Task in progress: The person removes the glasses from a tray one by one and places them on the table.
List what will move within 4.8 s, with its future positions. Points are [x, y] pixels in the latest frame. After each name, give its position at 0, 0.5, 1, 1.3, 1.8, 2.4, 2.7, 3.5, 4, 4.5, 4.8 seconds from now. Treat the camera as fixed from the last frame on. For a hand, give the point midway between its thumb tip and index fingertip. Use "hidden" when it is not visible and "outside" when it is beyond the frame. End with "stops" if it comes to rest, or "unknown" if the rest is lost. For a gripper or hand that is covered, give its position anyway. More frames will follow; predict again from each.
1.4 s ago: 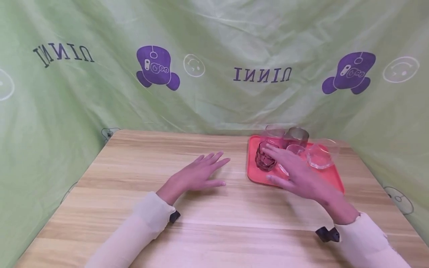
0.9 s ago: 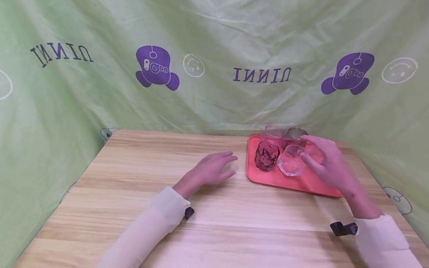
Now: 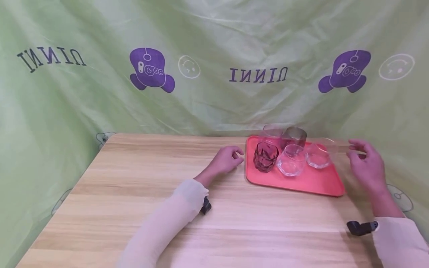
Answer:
coral red plastic tray: [294, 166] [294, 166] [293, 166] [294, 166] [293, 166] [286, 166] [277, 165] [247, 163] [238, 161] stops
left hand: [245, 157] [245, 156] [247, 158] [247, 158] [247, 158] [239, 162] [231, 164] [205, 162] [196, 161] stops
right hand: [352, 147] [345, 162] [338, 166] [338, 166] [338, 166] [329, 165] [318, 165] [288, 160] [278, 159] stops

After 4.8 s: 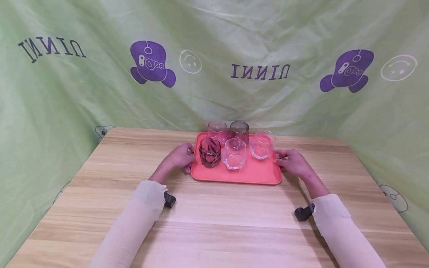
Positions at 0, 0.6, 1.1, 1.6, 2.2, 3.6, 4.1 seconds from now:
left hand: [194, 157] [194, 158] [196, 149] [201, 140] [209, 146] [212, 149] [212, 149]

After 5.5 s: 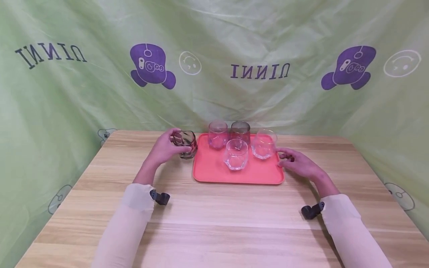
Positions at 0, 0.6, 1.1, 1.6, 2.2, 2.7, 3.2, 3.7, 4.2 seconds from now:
dark faceted glass: [186, 144] [157, 136] [141, 138] stops
left hand: [185, 140] [155, 131] [140, 133] [138, 134] [136, 134] [143, 124] [171, 125] [206, 141] [225, 152]

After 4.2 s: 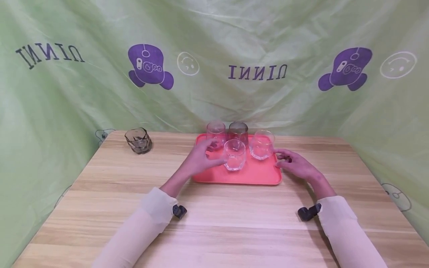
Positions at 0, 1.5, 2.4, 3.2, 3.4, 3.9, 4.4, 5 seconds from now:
clear faceted glass: [234, 155] [234, 155] [232, 155] [210, 147] [204, 146] [185, 143] [174, 142] [168, 139]
left hand: [223, 152] [237, 152] [235, 151] [212, 144] [206, 143] [188, 139] [174, 136] [165, 133]

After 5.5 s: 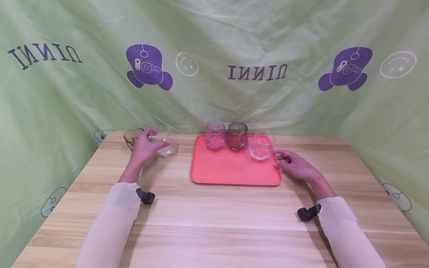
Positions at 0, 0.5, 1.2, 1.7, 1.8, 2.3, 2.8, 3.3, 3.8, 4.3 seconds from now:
left hand: [161, 135] [161, 136] [160, 135] [164, 126] [167, 125] [189, 127] [207, 131] [213, 129] stops

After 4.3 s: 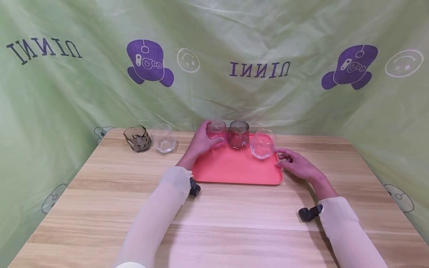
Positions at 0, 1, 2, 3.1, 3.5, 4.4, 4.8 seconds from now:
pale pink glass: [217, 134] [215, 134] [192, 138] [165, 150] [156, 152] [133, 155] [124, 155]
left hand: [217, 129] [215, 129] [193, 134] [164, 147] [153, 149] [128, 151] [118, 150]

